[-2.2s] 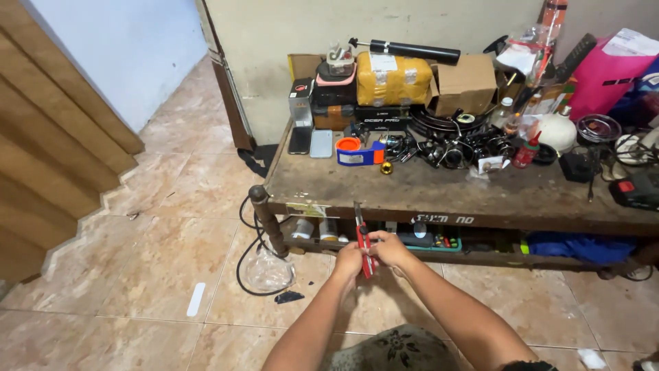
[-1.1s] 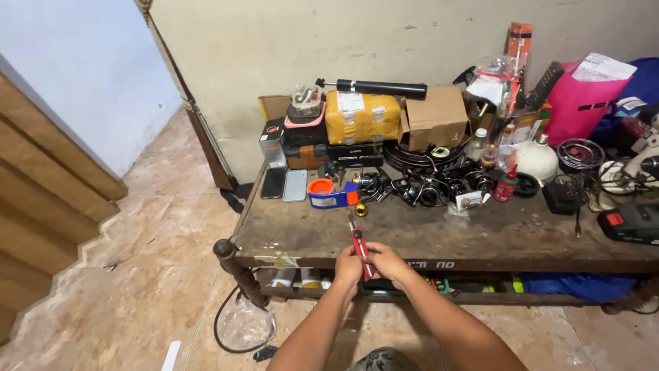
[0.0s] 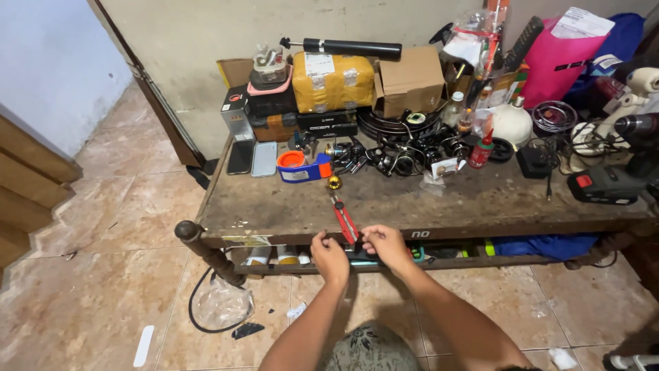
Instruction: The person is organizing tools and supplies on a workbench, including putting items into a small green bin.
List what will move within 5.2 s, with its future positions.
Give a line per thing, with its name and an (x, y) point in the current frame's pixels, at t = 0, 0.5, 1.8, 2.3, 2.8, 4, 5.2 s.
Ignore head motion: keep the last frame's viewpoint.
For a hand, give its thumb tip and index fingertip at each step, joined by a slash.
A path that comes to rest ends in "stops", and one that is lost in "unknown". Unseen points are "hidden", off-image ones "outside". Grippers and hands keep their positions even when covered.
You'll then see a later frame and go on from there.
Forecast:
green plastic bin with tools: (362, 260) (376, 258) (375, 266) (375, 262) (376, 273) (346, 358) (284, 267)
metal file with wooden handle: hidden hidden hidden hidden (398, 266) (376, 312) (311, 231)
left hand: (332, 239)/(326, 233) (344, 261)/(340, 258) (337, 270)/(331, 263) (340, 271)/(337, 267) (339, 288)/(339, 284) (300, 367)/(294, 366) (240, 283)/(243, 276)
right hand: (367, 232)/(362, 231) (406, 257)/(414, 249) (417, 264)/(422, 256) (425, 266)/(426, 266) (427, 300)/(425, 293) outside/(414, 369) (348, 288)/(343, 277)

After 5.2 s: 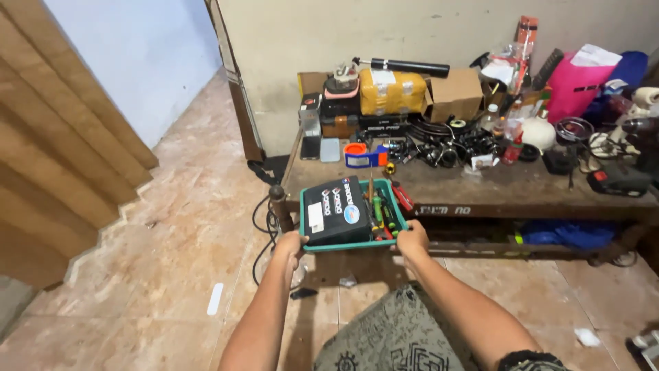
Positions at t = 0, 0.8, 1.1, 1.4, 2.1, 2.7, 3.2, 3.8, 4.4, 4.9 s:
red utility knife: (402, 196) (402, 196) (402, 196) (402, 196) (396, 195) (399, 192) (388, 186) (386, 189) (390, 174) (389, 176)
green plastic bin with tools: (352, 214) (354, 199) (350, 193) (350, 193) (346, 191) stops
metal file with wooden handle: (371, 193) (375, 177) (370, 171) (370, 169) (369, 167) (369, 166) (370, 169) (370, 169) (366, 167) (364, 165)
left hand: (308, 237)/(309, 232) (313, 217)/(315, 217) (311, 205)/(305, 204) (331, 206)/(313, 196) (350, 207)/(335, 188) (387, 206)/(378, 190) (378, 201)/(374, 198) (362, 191)/(364, 183) (369, 177)/(359, 175) (363, 176)/(356, 177)
right hand: (403, 234)/(398, 225) (398, 219)/(394, 213) (393, 208)/(393, 201) (400, 200)/(398, 197) (396, 205)/(395, 203) (405, 201)/(405, 202) (390, 196)/(394, 189) (379, 199)/(383, 184) (378, 197)/(378, 180) (375, 201)/(378, 181)

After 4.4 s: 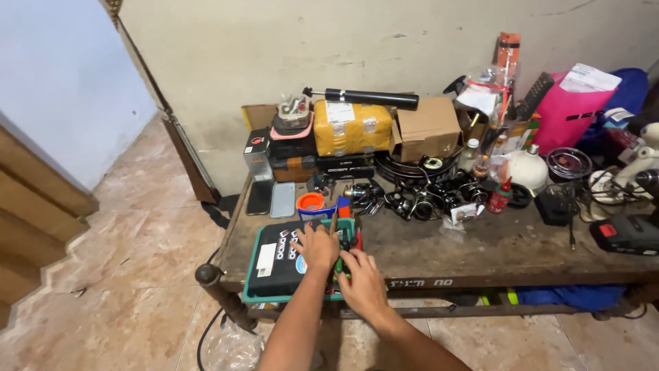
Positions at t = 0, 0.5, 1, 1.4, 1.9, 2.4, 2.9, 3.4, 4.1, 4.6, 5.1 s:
red utility knife: (358, 242) (357, 242) (356, 250) (356, 259) (360, 256) (346, 257) (329, 257) (333, 259) (377, 258) (379, 249) (377, 246)
green plastic bin with tools: (301, 260) (301, 260) (301, 260) (301, 260) (301, 260) (301, 260) (301, 260) (309, 258) (351, 255) (355, 247) (353, 243)
metal file with wooden handle: (334, 222) (332, 216) (331, 198) (321, 211) (331, 239) (331, 267) (334, 271) (338, 275) (382, 273) (385, 264) (382, 261)
left hand: (337, 234)/(326, 230) (330, 231)/(323, 230) (330, 214)/(328, 218) (324, 216)/(321, 221) (332, 251)/(326, 247) (318, 256)/(319, 251) (310, 257)/(307, 247) (275, 257)/(256, 255) (314, 250)/(297, 246) (317, 247)/(301, 244) (315, 242)/(300, 238)
right hand: (342, 274)/(342, 251) (338, 278)/(343, 250) (346, 275)/(344, 254) (359, 261)/(350, 252) (365, 259)/(356, 247) (354, 255)/(345, 243) (331, 264)/(327, 250) (360, 257)/(363, 248) (406, 256)/(404, 248) (407, 246)/(406, 237) (405, 243)/(403, 236)

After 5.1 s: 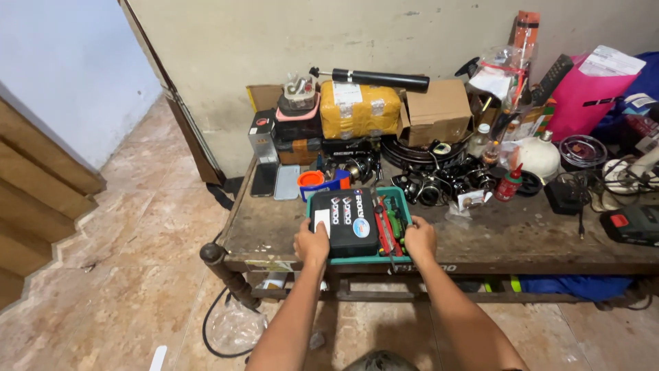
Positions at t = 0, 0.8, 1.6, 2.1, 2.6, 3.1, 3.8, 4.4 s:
red utility knife: (383, 228) (386, 234) (382, 227) (382, 227) (382, 227) (378, 229) (372, 233) (363, 224)
green plastic bin with tools: (359, 225) (363, 230) (360, 232) (355, 231) (355, 231) (355, 231) (346, 226) (339, 215)
blue and orange tape dispenser: (322, 183) (322, 183) (322, 183) (305, 179) (299, 173) (333, 197) (335, 200) (328, 191)
metal file with wooden handle: (388, 242) (391, 247) (388, 247) hidden hidden hidden (373, 245) (364, 237)
left hand: (322, 223)/(307, 219) (320, 227)/(309, 224) (308, 225)/(302, 223) (302, 221)/(299, 220) (307, 201)/(294, 190) (312, 201)/(314, 202) (300, 206)/(293, 208) (294, 199)/(288, 199)
right hand: (412, 225)/(409, 218) (417, 232)/(415, 224) (395, 202)/(399, 193) (328, 189)/(320, 173) (318, 183)/(315, 172) (339, 213)/(338, 204) (394, 219)/(395, 209) (388, 209)/(386, 198)

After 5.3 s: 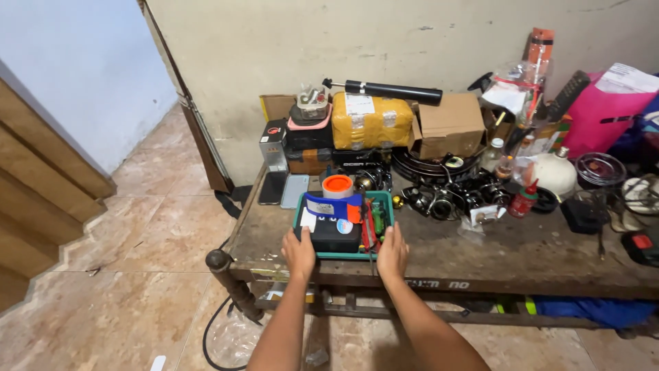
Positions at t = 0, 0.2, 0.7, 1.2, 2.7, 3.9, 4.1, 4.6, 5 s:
red utility knife: (367, 229) (367, 229) (381, 226) stops
green plastic bin with tools: (343, 225) (342, 224) (343, 214) (352, 207) stops
left hand: (305, 228)/(291, 228) (303, 227)/(288, 224) (307, 234)/(289, 226) (315, 290)/(306, 278) outside outside outside outside outside
right hand: (391, 229)/(397, 222) (387, 226)/(394, 217) (382, 227)/(389, 220) (381, 262)/(393, 242) outside outside outside outside outside

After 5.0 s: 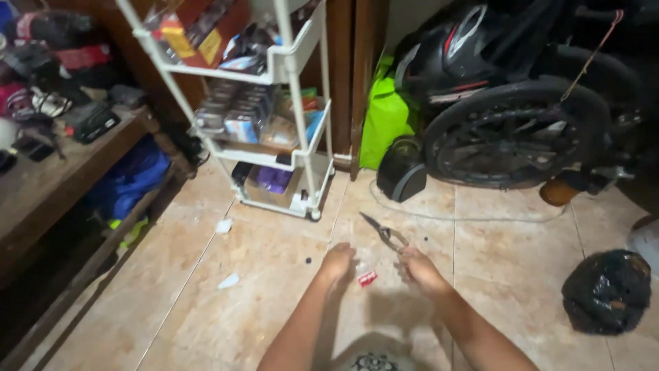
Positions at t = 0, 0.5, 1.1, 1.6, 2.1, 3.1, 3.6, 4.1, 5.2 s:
metal snips: (385, 234) (385, 234) (393, 239) (391, 246) (363, 248) (152, 295) outside outside outside
left hand: (353, 251)/(349, 244) (401, 246)/(401, 255) (400, 250)/(401, 251) (383, 256)/(384, 258) (372, 245)/(377, 250) (160, 304)/(159, 297) outside outside outside
right hand: (400, 256)/(399, 254) (420, 252)/(425, 256) (407, 268)/(407, 256) (398, 268)/(401, 266) (386, 253)/(386, 257) (182, 298)/(180, 297) outside outside outside

